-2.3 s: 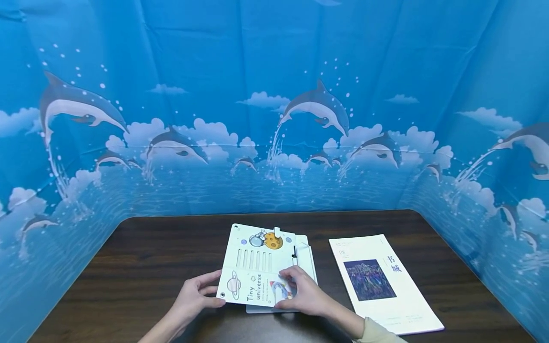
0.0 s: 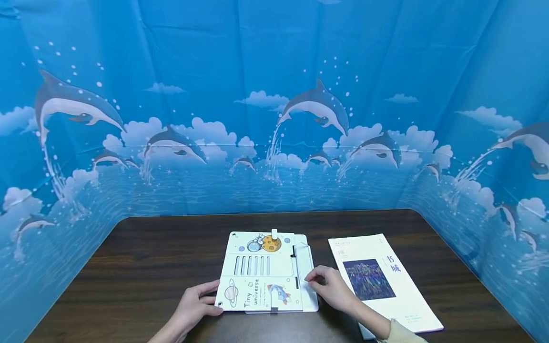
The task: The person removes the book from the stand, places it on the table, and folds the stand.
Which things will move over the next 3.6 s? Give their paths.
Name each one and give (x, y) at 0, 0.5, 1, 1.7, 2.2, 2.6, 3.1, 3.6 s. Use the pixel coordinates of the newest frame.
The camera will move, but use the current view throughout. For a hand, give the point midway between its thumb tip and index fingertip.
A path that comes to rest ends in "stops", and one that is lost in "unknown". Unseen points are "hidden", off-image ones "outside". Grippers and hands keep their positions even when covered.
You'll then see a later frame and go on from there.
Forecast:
right hand: (301, 282) (301, 282) (297, 286) (291, 283) (266, 303) (266, 303) (269, 282) (273, 238)

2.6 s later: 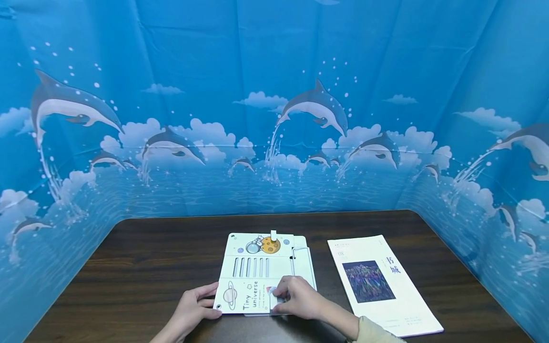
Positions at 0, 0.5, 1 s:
right hand: (265, 305) (268, 284) (272, 240)

